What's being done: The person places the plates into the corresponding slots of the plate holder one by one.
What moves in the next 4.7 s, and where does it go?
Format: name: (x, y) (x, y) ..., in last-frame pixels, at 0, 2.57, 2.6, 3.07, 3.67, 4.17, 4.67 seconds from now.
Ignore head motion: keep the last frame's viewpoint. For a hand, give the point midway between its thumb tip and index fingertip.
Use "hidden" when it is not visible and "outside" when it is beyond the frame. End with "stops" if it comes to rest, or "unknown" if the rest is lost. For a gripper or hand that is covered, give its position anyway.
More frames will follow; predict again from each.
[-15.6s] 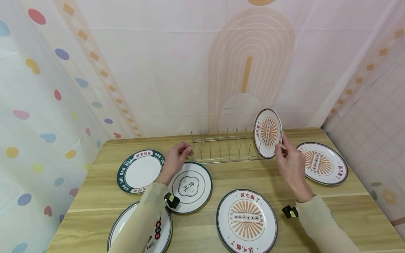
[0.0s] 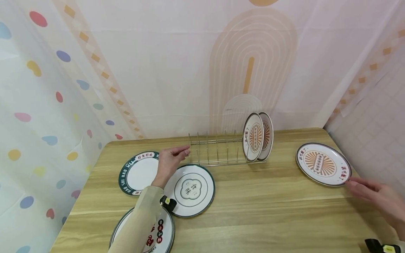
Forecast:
white plate with orange sunburst: (323, 164) (323, 158) (324, 157) (325, 152) (326, 144) (329, 145) (333, 145)
left hand: (180, 149) (180, 149) (180, 149) (180, 149) (181, 150) (190, 152) (194, 155)
right hand: (339, 179) (333, 168) (333, 168) unknown

